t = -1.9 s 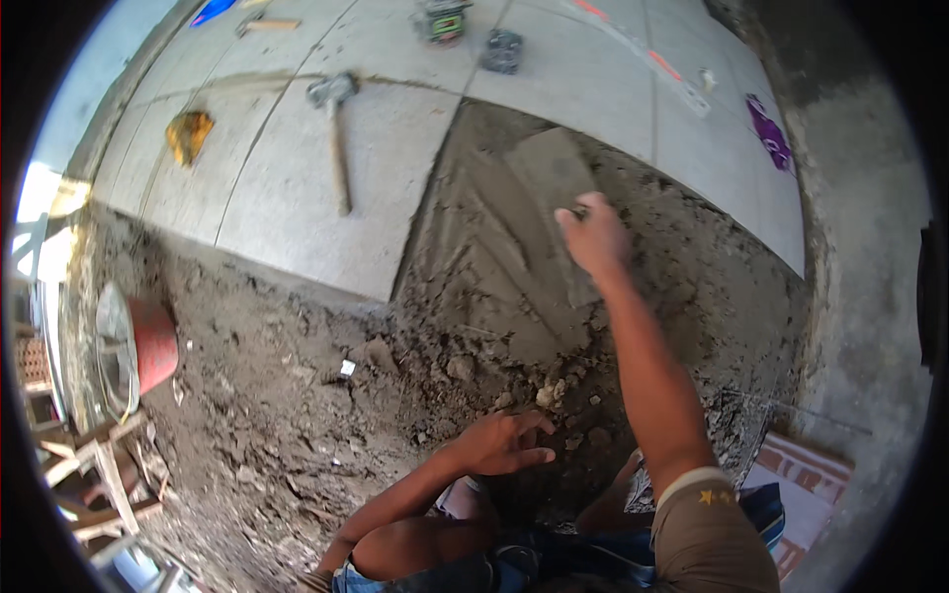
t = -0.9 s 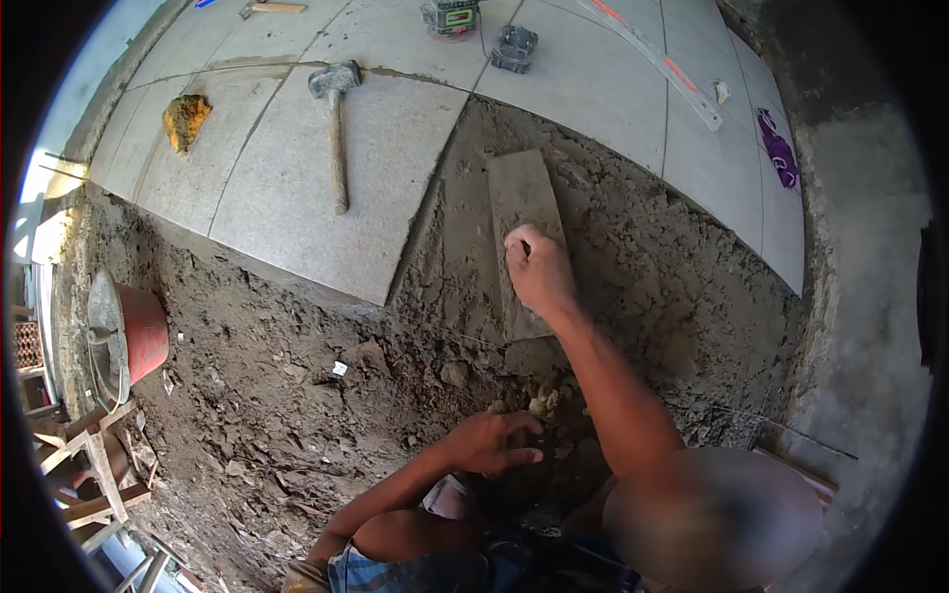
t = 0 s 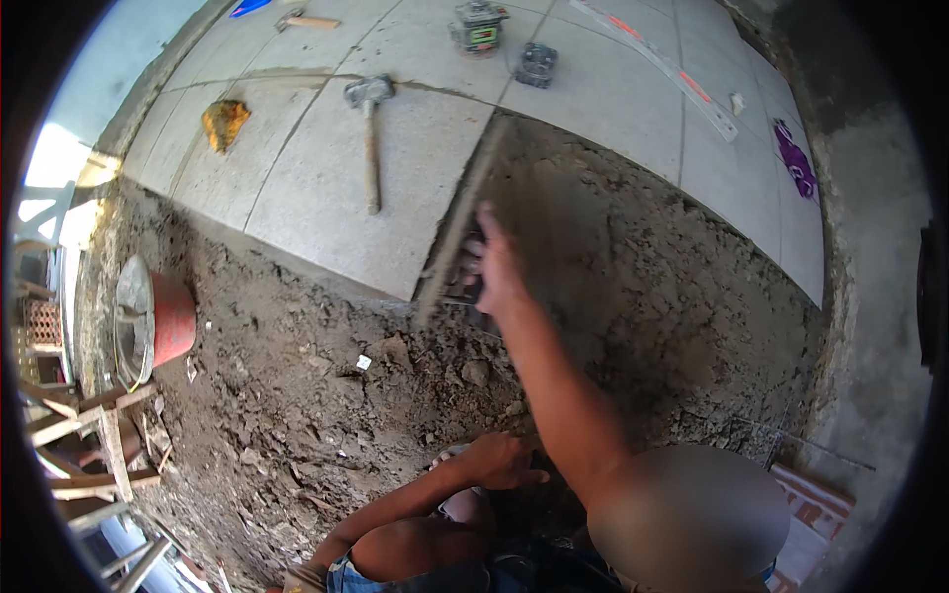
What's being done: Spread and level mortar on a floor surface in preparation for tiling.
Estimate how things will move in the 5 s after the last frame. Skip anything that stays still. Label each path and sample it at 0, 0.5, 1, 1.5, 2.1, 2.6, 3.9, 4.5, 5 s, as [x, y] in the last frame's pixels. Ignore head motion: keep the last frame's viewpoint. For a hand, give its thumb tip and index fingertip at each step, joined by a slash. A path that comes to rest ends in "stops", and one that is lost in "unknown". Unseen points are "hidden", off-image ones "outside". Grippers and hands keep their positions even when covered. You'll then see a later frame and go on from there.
rectangular mortar trowel: [464, 222] [596, 288] [637, 256] [653, 371] [706, 365] [622, 355] [567, 368] [585, 319] [686, 286]
left hand: [541, 478]/[535, 455] [544, 469]/[540, 442] [539, 474]/[534, 449] [535, 465]/[528, 439] [502, 474]/[497, 453] [538, 464]/[529, 444] [500, 400]/[491, 384] [508, 412]/[499, 396] [491, 423]/[482, 408]
right hand: [479, 206]/[477, 235] [614, 271]/[600, 290] [642, 247]/[650, 254] [660, 386]/[674, 374] [716, 354]/[716, 367] [630, 367]/[638, 356] [573, 388]/[587, 380] [586, 330]/[597, 318] [690, 273]/[694, 288]

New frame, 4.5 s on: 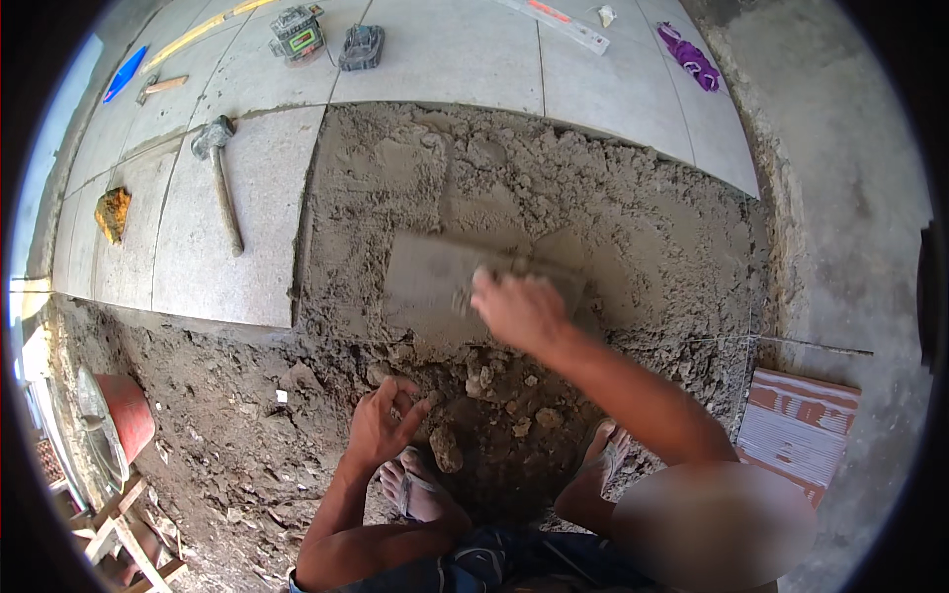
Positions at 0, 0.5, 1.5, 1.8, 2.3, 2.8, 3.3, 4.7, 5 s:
rectangular mortar trowel: [477, 286] [591, 216] [538, 209] [409, 222] [488, 177] [467, 190] [423, 110] [480, 216] [656, 229]
left hand: [424, 406]/[410, 392] [411, 421]/[398, 409] [441, 454]/[429, 439] [463, 445]/[449, 426] [454, 437]/[441, 420] [453, 454]/[439, 437] [432, 443]/[415, 430] [436, 452]/[424, 434] [440, 449]/[425, 434]
right hand: [482, 298]/[492, 281] [590, 201]/[602, 216] [533, 186]/[546, 208] [401, 212]/[420, 206] [493, 167]/[504, 158] [471, 188]/[491, 182] [415, 99]/[440, 95] [478, 193]/[486, 213] [659, 213]/[655, 218]

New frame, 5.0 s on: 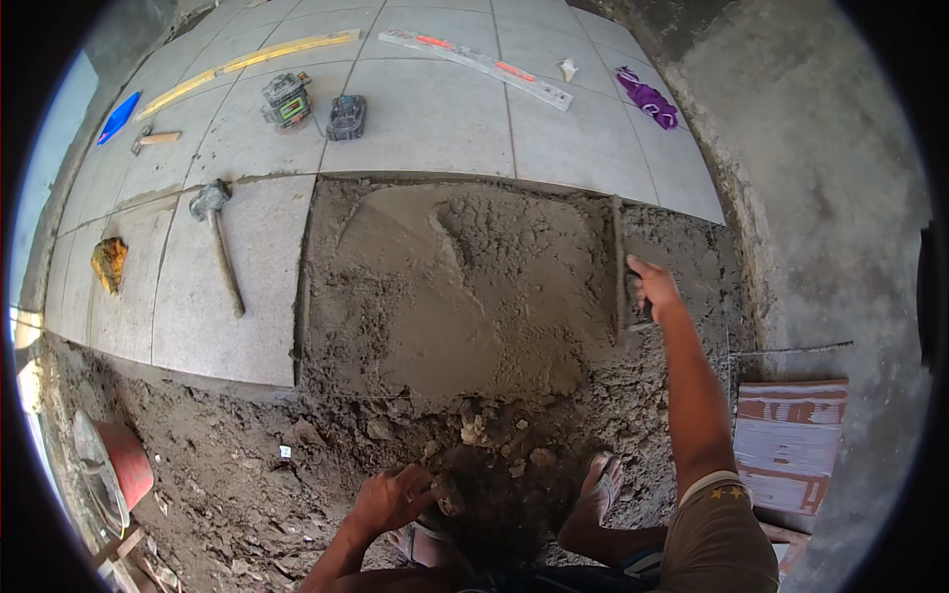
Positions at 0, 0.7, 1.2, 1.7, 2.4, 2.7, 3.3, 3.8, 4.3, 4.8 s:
rectangular mortar trowel: [623, 271] [412, 277] [409, 277] [415, 240] [403, 269] [397, 210] [428, 221] [468, 258] [387, 348] [331, 254]
left hand: [440, 495]/[424, 482] [446, 501]/[433, 487] [443, 494]/[430, 479] [444, 485]/[429, 469] [435, 495]/[420, 483] [425, 492]/[411, 480] [436, 490]/[421, 475] [443, 487]/[426, 476] [457, 495]/[444, 492] [454, 489]/[435, 487]
right hand: [624, 257]/[622, 261] [408, 256]/[421, 273] [408, 274]/[422, 262] [409, 231]/[420, 221] [409, 285]/[412, 266] [387, 214]/[394, 201] [394, 214]/[409, 204] [439, 251]/[450, 243] [391, 348]/[379, 324] [312, 226]/[307, 227]

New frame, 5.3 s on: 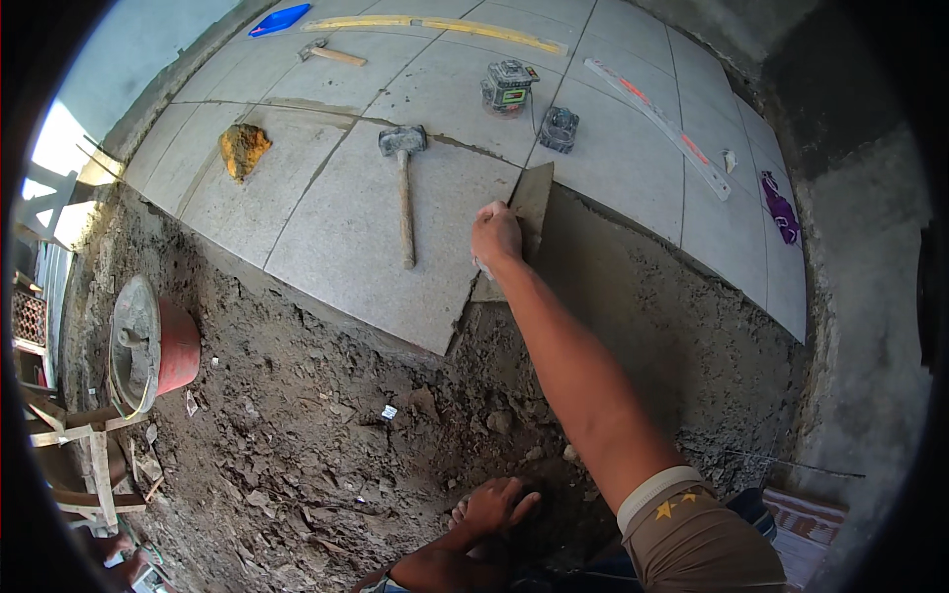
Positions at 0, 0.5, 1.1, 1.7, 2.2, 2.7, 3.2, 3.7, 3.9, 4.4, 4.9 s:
rectangular mortar trowel: [519, 231] [530, 283] [546, 276] [507, 272] [532, 270] [547, 259] [628, 293] [586, 214] [587, 203] [657, 249] [580, 208]
left hand: [537, 498]/[517, 492] [535, 493]/[515, 489] [531, 493]/[510, 492] [533, 497]/[515, 494] [529, 492]/[512, 487] [531, 495]/[512, 492] [527, 491]/[506, 492] [527, 496]/[505, 497] [530, 499]/[508, 498] [519, 507]/[501, 500] [518, 505]/[500, 497]
right hand: [476, 219]/[475, 217] [504, 278]/[498, 274] [535, 262]/[526, 264] [481, 256]/[473, 255] [514, 252]/[507, 250] [537, 240]/[527, 243] [619, 288]/[614, 281] [584, 195]/[595, 196] [582, 184]/[591, 189] [660, 233]/[668, 245] [576, 194]/[589, 197]

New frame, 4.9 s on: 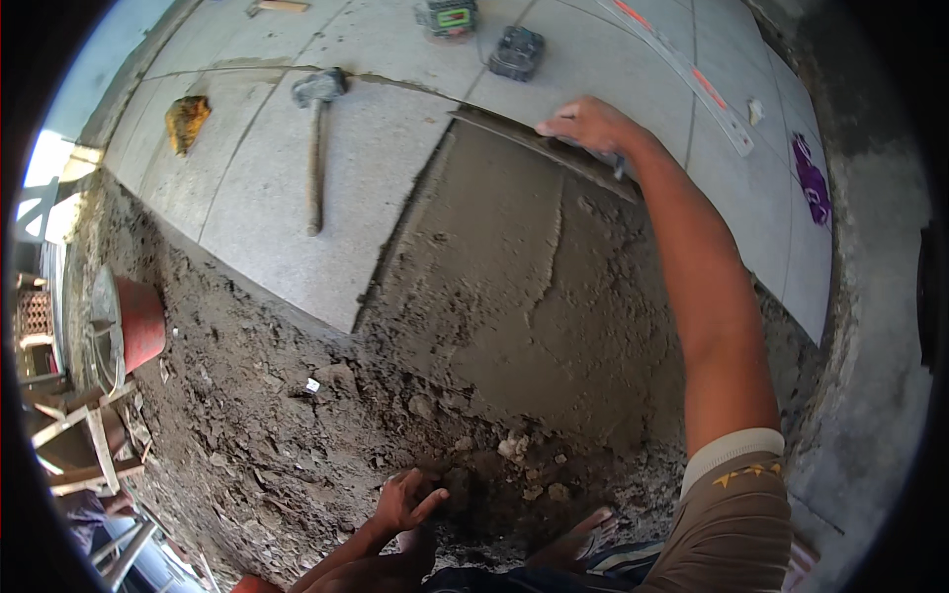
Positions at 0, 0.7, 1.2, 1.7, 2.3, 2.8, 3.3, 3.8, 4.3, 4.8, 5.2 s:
rectangular mortar trowel: [546, 151] [739, 313] [575, 259] [558, 183] [511, 324] [492, 361] [503, 359] [458, 367] [523, 390] [454, 343] [485, 310]
left hand: [446, 495]/[432, 482] [443, 484]/[429, 474] [442, 482]/[431, 474] [444, 482]/[432, 476] [446, 476]/[434, 473] [449, 468]/[439, 463] stops
right hand: [538, 133]/[561, 137] [741, 306]/[751, 311] [578, 259]/[593, 243] [559, 179]/[577, 170] [510, 336]/[528, 317] [498, 362]/[519, 346] [513, 344]/[516, 355] [473, 382]/[490, 356] [539, 394]/[554, 373] [463, 345]/[480, 319] [486, 312]/[508, 293]

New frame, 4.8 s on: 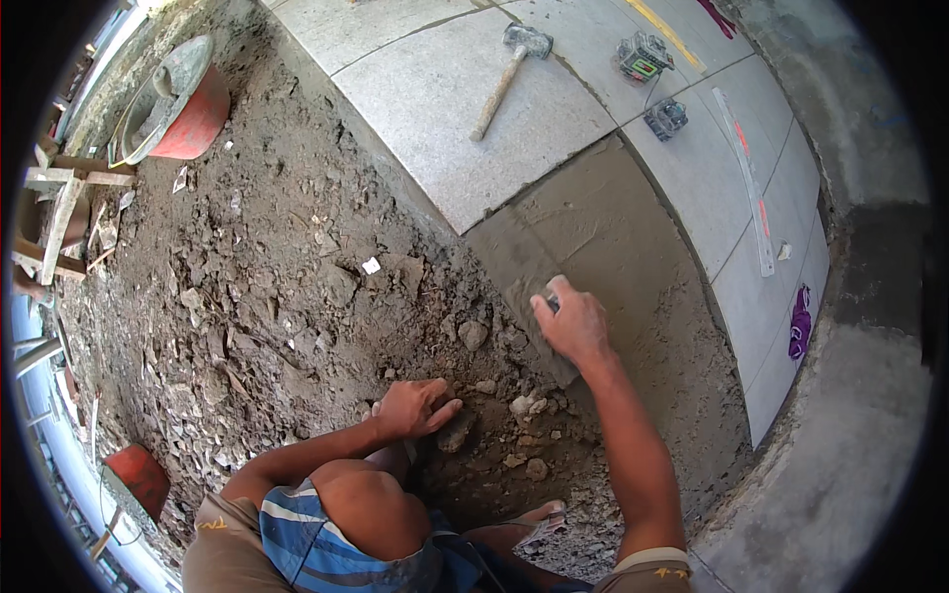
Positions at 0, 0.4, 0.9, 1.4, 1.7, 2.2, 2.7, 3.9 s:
rectangular mortar trowel: [528, 294] [560, 281] [583, 296] [551, 286] [527, 298] [530, 298] [615, 239] [516, 320]
right hand: [539, 298]/[556, 286] [564, 282]/[582, 278] [598, 297]/[614, 291] [558, 267]/[577, 263] [532, 288]/[550, 279] [544, 291]/[561, 287] [617, 230]/[630, 229] [525, 336]/[542, 330]

